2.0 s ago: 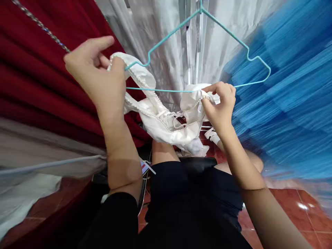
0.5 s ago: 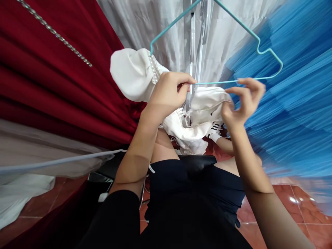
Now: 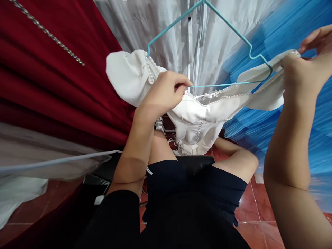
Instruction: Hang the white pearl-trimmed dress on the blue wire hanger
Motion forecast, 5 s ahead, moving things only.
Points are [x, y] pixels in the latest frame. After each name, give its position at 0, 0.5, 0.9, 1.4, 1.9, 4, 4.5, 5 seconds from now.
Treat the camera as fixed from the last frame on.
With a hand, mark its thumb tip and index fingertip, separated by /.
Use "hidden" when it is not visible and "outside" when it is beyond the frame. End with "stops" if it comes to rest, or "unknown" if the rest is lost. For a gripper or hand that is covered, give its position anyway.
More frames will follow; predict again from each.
white pearl-trimmed dress: [197, 115] [192, 122] [189, 125] [189, 123] [186, 116] [196, 125] [197, 128] [188, 124]
light blue wire hanger: [200, 73] [199, 73] [198, 73] [196, 72] [196, 73] [198, 74] [194, 75] [193, 77]
left hand: [183, 88]/[194, 88] [183, 88]/[194, 88] [184, 88]/[195, 90] [185, 86]/[192, 80] [160, 69]/[154, 54] [181, 90]/[186, 87] [178, 90]/[184, 90] [178, 93]/[185, 89]
right hand: [293, 59]/[295, 43] [252, 50]/[249, 39] [190, 89]/[195, 92] [196, 82]/[193, 89] [203, 84]/[205, 85] unknown

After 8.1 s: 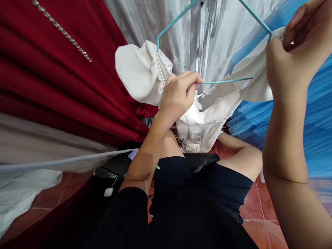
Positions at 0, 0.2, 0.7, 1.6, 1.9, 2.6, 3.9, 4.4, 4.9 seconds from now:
white pearl-trimmed dress: [200, 119] [199, 122] [197, 126] [194, 113] [191, 115] [203, 118] [208, 119] [209, 124] [198, 122]
light blue wire hanger: [210, 69] [209, 69] [209, 70] [204, 70] [203, 68] [203, 68] [205, 67] [212, 65] [215, 64]
left hand: [194, 85]/[203, 87] [196, 84]/[202, 87] [203, 90]/[207, 87] [111, 54]/[116, 34] [119, 81]/[117, 75] [193, 88]/[194, 77] [191, 83]/[189, 88] [196, 83]/[194, 86] [196, 89]/[202, 84]
right hand: [281, 44]/[287, 36] [244, 66]/[244, 63] [211, 75]/[208, 89] [211, 79]/[203, 75] [213, 79]/[202, 80] [213, 80]/[202, 81] [306, 45]/[294, 36] [279, 87]/[279, 78] [214, 82]/[213, 88]

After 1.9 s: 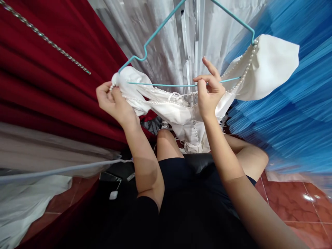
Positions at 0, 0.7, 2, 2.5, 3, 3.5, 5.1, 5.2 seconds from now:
white pearl-trimmed dress: [187, 116] [195, 118] [201, 119] [201, 123] [192, 123] [185, 130] hidden [193, 122]
light blue wire hanger: [191, 71] [191, 71] [193, 69] [199, 68] [202, 67] [208, 66] [200, 68] [199, 67]
left hand: [115, 89]/[113, 84] [183, 90]/[182, 80] [181, 86]/[180, 90] [186, 85]/[185, 88] [186, 91]/[192, 86] [123, 87]/[120, 86] [183, 84]/[190, 84] [181, 85]/[189, 85]
right hand: [202, 80]/[192, 82] [202, 81]/[192, 83] [289, 41]/[275, 33] [264, 83]/[261, 75] [203, 83]/[203, 89] [207, 81]/[208, 87] unknown

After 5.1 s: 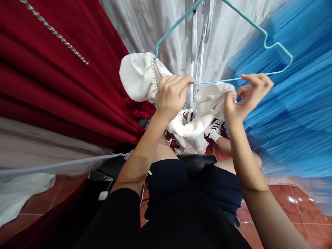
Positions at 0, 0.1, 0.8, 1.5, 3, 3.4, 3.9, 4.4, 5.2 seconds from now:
white pearl-trimmed dress: hidden [193, 123] [196, 115] [196, 118] [197, 126] [189, 117] [183, 112] [193, 118] [200, 125]
light blue wire hanger: [206, 69] [206, 69] [202, 69] [203, 71] [205, 73] [202, 72] [201, 70] [196, 71] [199, 71]
left hand: [188, 84]/[195, 85] [186, 85]/[194, 86] [182, 86]/[191, 86] [186, 85]/[193, 87] [196, 92]/[199, 92] [160, 73]/[149, 37] [102, 64]/[104, 57] [188, 91]/[191, 86] [183, 92]/[189, 88]

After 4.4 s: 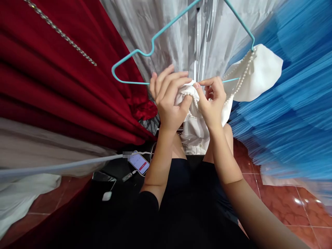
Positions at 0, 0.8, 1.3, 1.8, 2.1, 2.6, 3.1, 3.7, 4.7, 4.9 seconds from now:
white pearl-trimmed dress: [196, 119] [203, 126] [205, 125] [208, 128] [202, 123] [200, 123] [188, 130] [187, 125] [197, 124] [193, 130]
light blue wire hanger: [198, 71] [202, 71] [202, 70] [208, 69] [214, 69] [209, 69] [208, 69] [205, 70] [211, 69] [208, 70]
left hand: [191, 91]/[193, 86] [186, 92]/[192, 88] [185, 89]/[190, 88] [189, 89]/[195, 87] [190, 90]/[197, 88] [192, 99]/[199, 88] [120, 89]/[110, 82] [142, 40]/[150, 26] [196, 87]/[202, 89] [193, 86]/[199, 88]
right hand: [198, 83]/[199, 87] [252, 76]/[280, 53] [285, 53]/[278, 44] [279, 98]/[284, 93] [233, 91]/[234, 79] [209, 82]/[213, 89] [211, 82]/[218, 87] [211, 86]/[215, 91] [221, 97]/[216, 87] [254, 94]/[253, 83]

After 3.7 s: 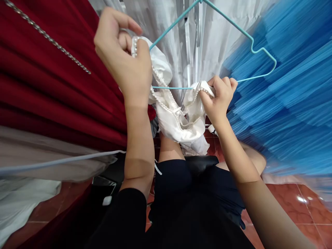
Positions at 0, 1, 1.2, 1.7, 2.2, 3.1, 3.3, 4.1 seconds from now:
white pearl-trimmed dress: [182, 126] [191, 125] [188, 131] [192, 125] [196, 120] [193, 126] [193, 124] [187, 114]
left hand: [134, 49]/[141, 37] [188, 90]/[194, 92] [185, 89]/[192, 91] [183, 92]/[191, 93] [187, 89]/[193, 92] [187, 92]/[192, 93] [187, 92]/[192, 92] [111, 58]/[123, 48]
right hand: [203, 88]/[207, 93] [213, 99]/[208, 89] [243, 95]/[241, 85] unknown

